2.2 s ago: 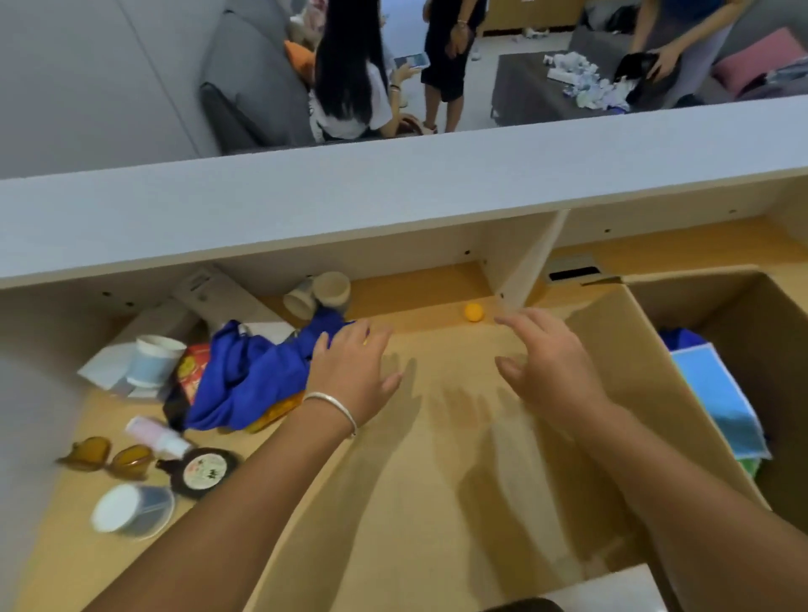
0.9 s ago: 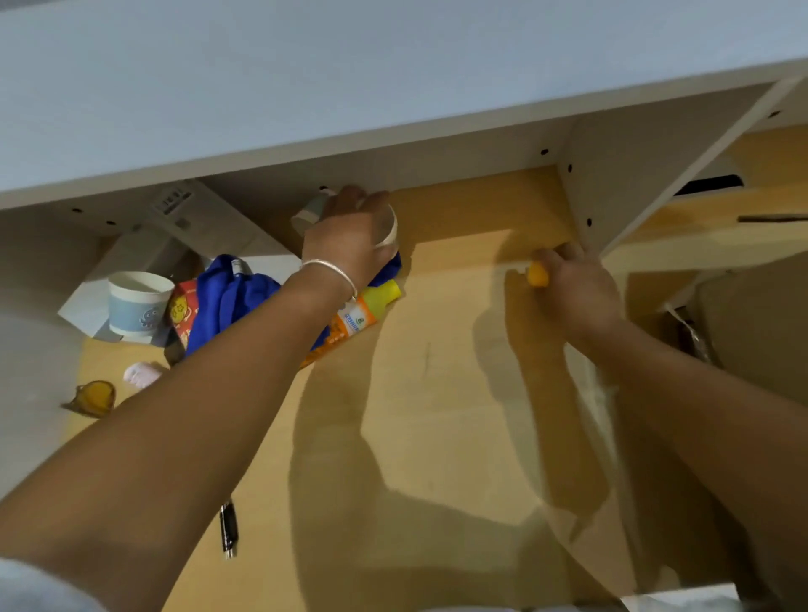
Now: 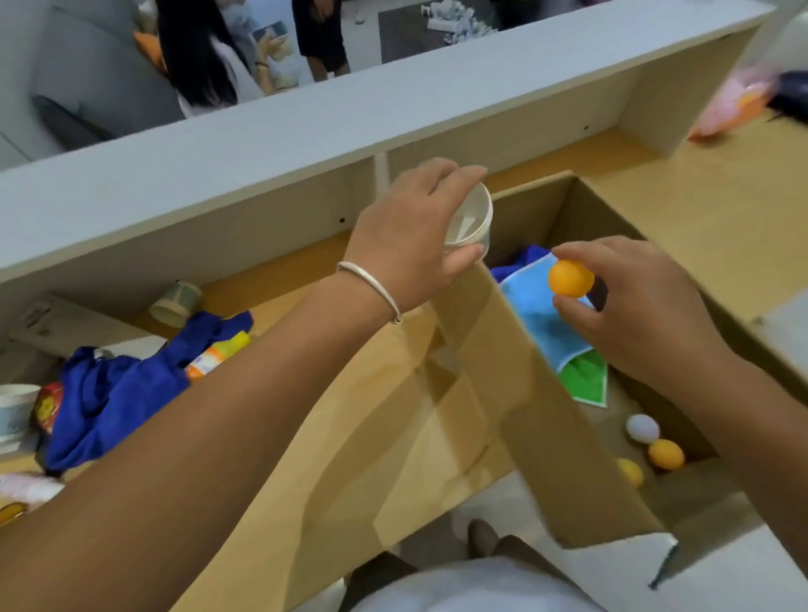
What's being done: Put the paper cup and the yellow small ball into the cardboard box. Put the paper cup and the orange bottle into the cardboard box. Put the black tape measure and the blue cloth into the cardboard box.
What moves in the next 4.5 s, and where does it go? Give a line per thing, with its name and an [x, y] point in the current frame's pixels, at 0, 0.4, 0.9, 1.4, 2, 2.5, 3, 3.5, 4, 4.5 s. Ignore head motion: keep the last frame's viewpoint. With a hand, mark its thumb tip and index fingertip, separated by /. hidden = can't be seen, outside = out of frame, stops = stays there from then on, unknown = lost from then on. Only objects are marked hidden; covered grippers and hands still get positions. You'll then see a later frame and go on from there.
blue and white paper cup: [470, 220] [641, 417] stops
yellow small ball: [571, 278] [760, 384] stops
blue and white paper cup: outside outside outside outside outside outside [175, 335] [562, 222] [641, 352] [641, 352]
orange bottle with yellow cap: [217, 356] [217, 356] [217, 356] [217, 356] [198, 409] [248, 409] [366, 312] [623, 289] [657, 390] [657, 390]
left hand: [482, 242]/[478, 168] [575, 279]/[574, 197] [325, 353]/[291, 291] [49, 533]/[1, 494] [19, 589]/outside [35, 537]/outside [218, 338]/[186, 295] [528, 246]/[524, 182] [538, 280]/[531, 228] [340, 312]/[318, 266]
right hand: [562, 303]/[558, 254] [654, 309]/[652, 256] [416, 314]/[401, 259] [204, 409]/[178, 357] [207, 391]/[197, 367] [254, 417]/[242, 387] [389, 325]/[372, 282] [665, 323]/[673, 276] [647, 332]/[655, 284] [448, 318]/[449, 266]

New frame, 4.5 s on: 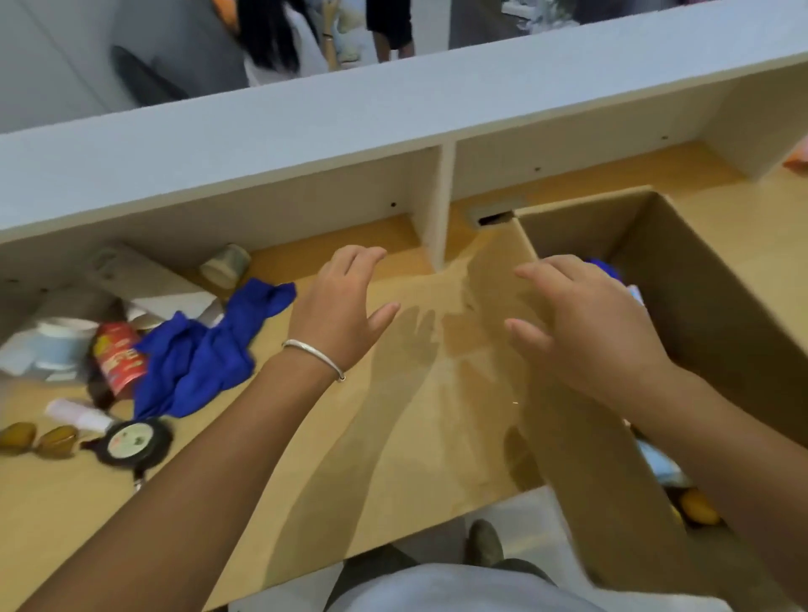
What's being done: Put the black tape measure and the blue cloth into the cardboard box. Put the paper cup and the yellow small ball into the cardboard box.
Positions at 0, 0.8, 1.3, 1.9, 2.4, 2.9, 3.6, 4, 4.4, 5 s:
black tape measure: [133, 443] [133, 443] [144, 438] [142, 393] [323, 280] [624, 242] hidden hidden hidden hidden
blue cloth: [206, 353] [206, 353] [199, 348] [216, 328] [427, 220] [760, 281] [706, 371] stops
yellow small ball: hidden hidden hidden hidden hidden hidden [433, 292] [433, 292] [433, 292] [415, 264]
left hand: [396, 300]/[380, 251] [109, 468]/[80, 435] [164, 454]/[134, 415] [162, 412]/[129, 368] [342, 313]/[318, 244] [621, 284]/[628, 199] [413, 330]/[391, 272] [189, 425]/[154, 382] [166, 438]/[136, 400] [189, 404]/[167, 380]
right hand: [509, 325]/[518, 271] [201, 398]/[194, 350] [205, 384]/[183, 347] [242, 321]/[224, 306] [468, 220]/[458, 182] outside [524, 307]/[525, 247] [402, 331]/[395, 283] [425, 327]/[433, 285] [419, 280]/[442, 263]

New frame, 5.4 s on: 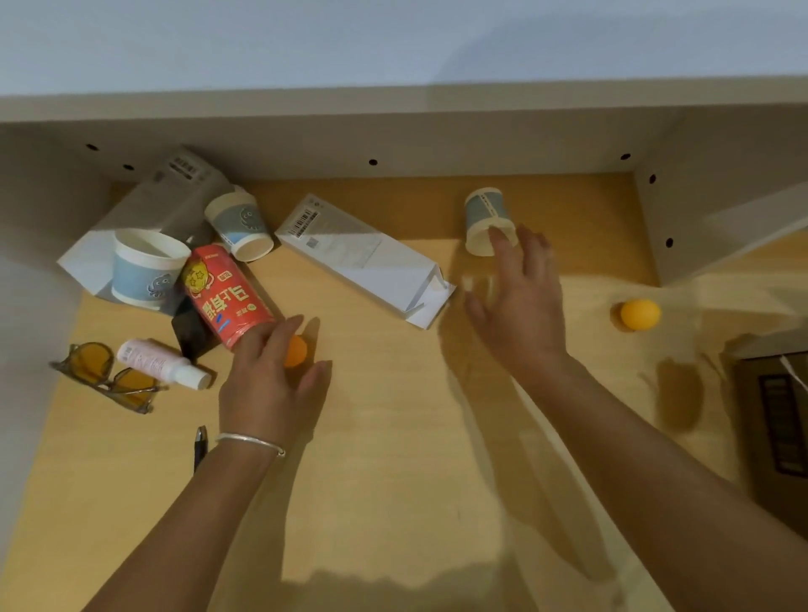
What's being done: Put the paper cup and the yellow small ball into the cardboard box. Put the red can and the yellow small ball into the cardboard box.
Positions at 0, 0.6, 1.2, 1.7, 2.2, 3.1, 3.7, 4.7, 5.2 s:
blue and white paper cup: [487, 221] [507, 233] outside outside outside stops
orange-yellow small ball: [294, 351] [317, 349] [665, 324] outside outside stops
yellow small ball: [640, 314] [640, 314] [640, 314] [640, 314] [640, 314] [640, 314] [504, 240] outside outside
red can: [227, 298] [227, 298] [227, 298] [227, 298] [227, 298] [227, 298] [236, 287] [600, 263] outside
left hand: [325, 363]/[299, 319] [330, 363]/[329, 322] [709, 372]/[771, 297] outside outside [271, 370]/[229, 315] [282, 326]/[244, 285] [708, 438]/[768, 362] outside
right hand: [470, 290]/[498, 229] [525, 235]/[502, 219] outside outside outside [493, 295]/[508, 235] [512, 262]/[507, 231] outside outside

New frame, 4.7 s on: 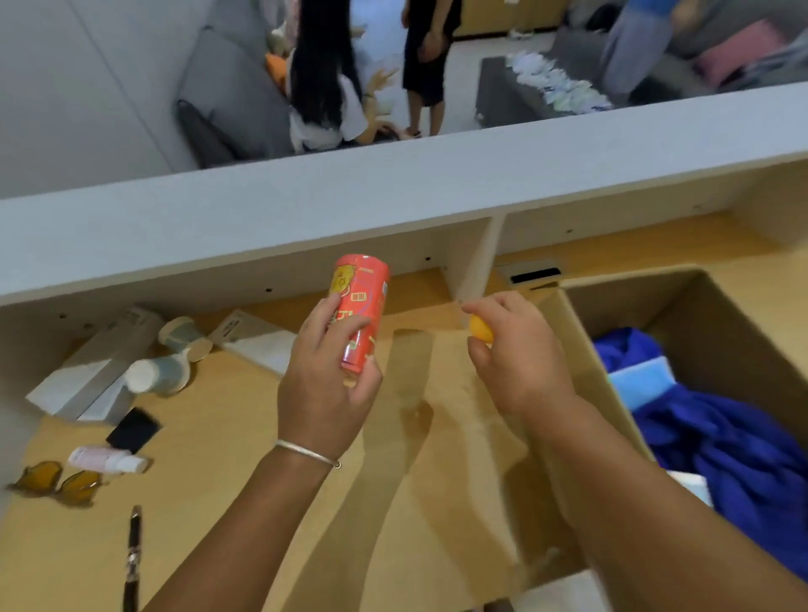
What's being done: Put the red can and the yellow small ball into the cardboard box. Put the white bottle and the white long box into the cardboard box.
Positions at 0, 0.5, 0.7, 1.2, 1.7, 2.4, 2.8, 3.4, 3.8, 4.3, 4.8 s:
yellow small ball: [481, 328] [764, 423] [687, 473] stops
red can: [356, 310] [636, 319] [661, 404] stops
small white bottle: [107, 461] [107, 461] [107, 461] [107, 461] [107, 461] [121, 463] [136, 442] [390, 349] [682, 365] hidden hidden
long white box with open flap: [256, 341] [256, 341] [256, 341] [256, 341] [256, 341] [258, 343] [266, 343] [476, 320] [748, 392] [758, 478] [758, 478]
left hand: [371, 363]/[367, 322] [690, 387]/[691, 335] [739, 409]/[717, 331] [457, 384]/[426, 328] [213, 434]/[176, 399] [121, 495]/[132, 464] [122, 470]/[140, 436] [388, 372]/[410, 349] [689, 389]/[724, 373] [530, 439]/[514, 388] [201, 533]/[158, 485]
right hand: [473, 335]/[463, 300] [782, 421]/[786, 374] [789, 431]/[805, 384] [542, 366]/[544, 319] [324, 381]/[322, 337] [269, 382]/[270, 336] [277, 379]/[278, 342] [495, 379]/[516, 320] outside [608, 446]/[617, 376] [267, 491]/[274, 415]

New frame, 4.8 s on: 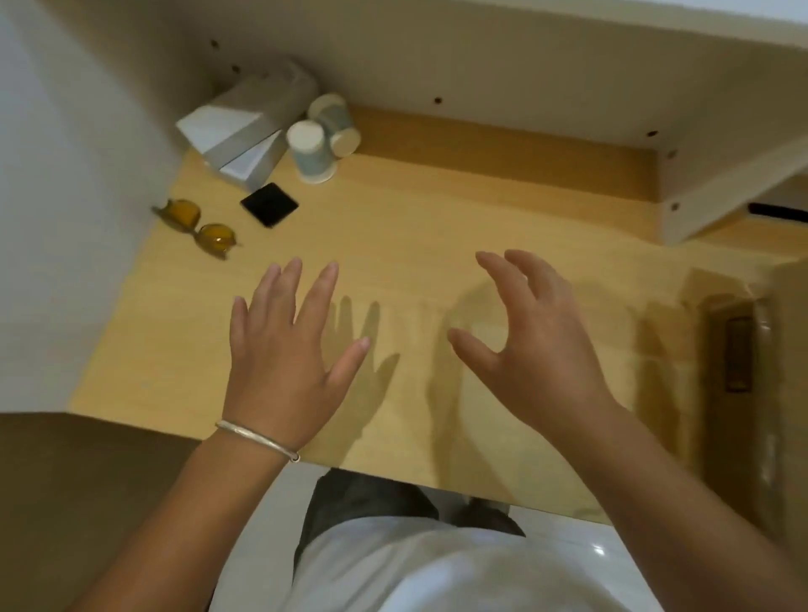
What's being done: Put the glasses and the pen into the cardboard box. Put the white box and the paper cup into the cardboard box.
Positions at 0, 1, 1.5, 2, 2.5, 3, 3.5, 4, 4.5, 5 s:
yellow-tinted glasses: [198, 228] [212, 229] [264, 245] [614, 216] outside hidden hidden hidden hidden hidden
black pen: [265, 329] [273, 345] [320, 312] [634, 312] outside outside stops
white box with barcode: [246, 112] [246, 112] [246, 112] [246, 112] [246, 112] [246, 112] [246, 112] [246, 112] [263, 102] [283, 113]
blue and white paper cup: [311, 151] [311, 151] [311, 151] [311, 151] [311, 151] [311, 151] [311, 151] [311, 151] [302, 153] [335, 170]
left hand: [363, 336]/[326, 267] [184, 243]/[217, 219] [219, 241]/[245, 243] [588, 175]/[631, 183] outside outside [348, 203]/[350, 151] [234, 195]/[222, 155] [250, 142]/[209, 112] [265, 162]/[225, 106]
right hand: [448, 328]/[481, 246] [252, 336]/[241, 329] [308, 303]/[313, 296] [687, 329]/[693, 318] outside outside [426, 224]/[433, 168] [301, 180]/[298, 132] [299, 151]/[286, 119] [343, 167]/[324, 136]

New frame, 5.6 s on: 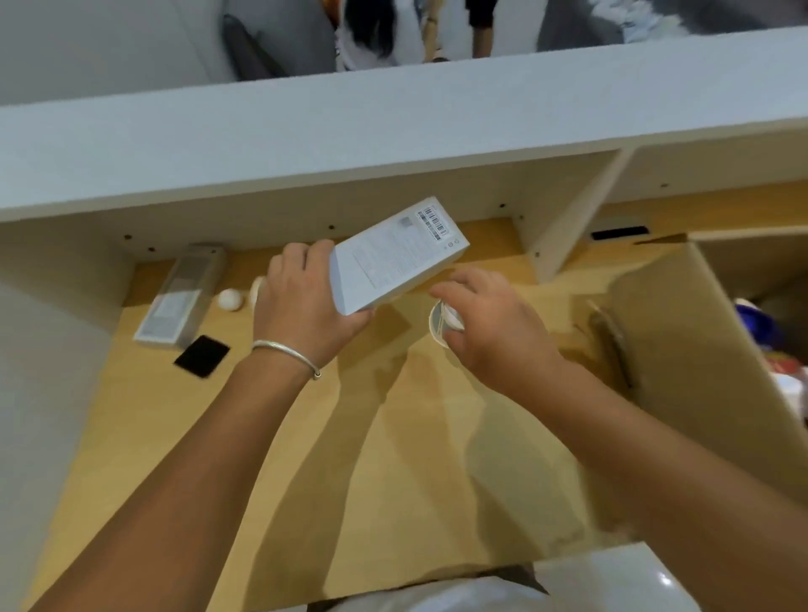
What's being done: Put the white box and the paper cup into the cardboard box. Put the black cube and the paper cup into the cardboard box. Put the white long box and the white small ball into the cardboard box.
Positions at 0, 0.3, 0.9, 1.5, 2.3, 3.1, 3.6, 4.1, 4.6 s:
white box with barcode: [395, 255] [680, 251] outside outside outside outside outside outside hidden
blue and white paper cup: [444, 323] [702, 346] hidden hidden hidden hidden outside outside hidden
blue and white paper cup: [258, 293] [258, 293] [258, 293] [258, 293] [275, 348] [419, 313] outside outside hidden
flat black square block: [202, 356] [202, 356] [202, 356] [202, 356] [204, 353] [347, 287] [756, 256] hidden hidden
left hand: [371, 312]/[332, 253] [608, 311]/[588, 230] [801, 317]/outside [295, 341]/[261, 294] [213, 369]/[187, 344] [354, 313]/[331, 269] [764, 294]/[745, 222] [735, 308]/[706, 235] [319, 324]/[280, 284]
right hand: [452, 330]/[433, 290] [712, 354]/[704, 295] outside [399, 346]/[394, 296] [263, 359]/[251, 319] [419, 338]/[410, 282] outside outside [403, 341]/[408, 268]

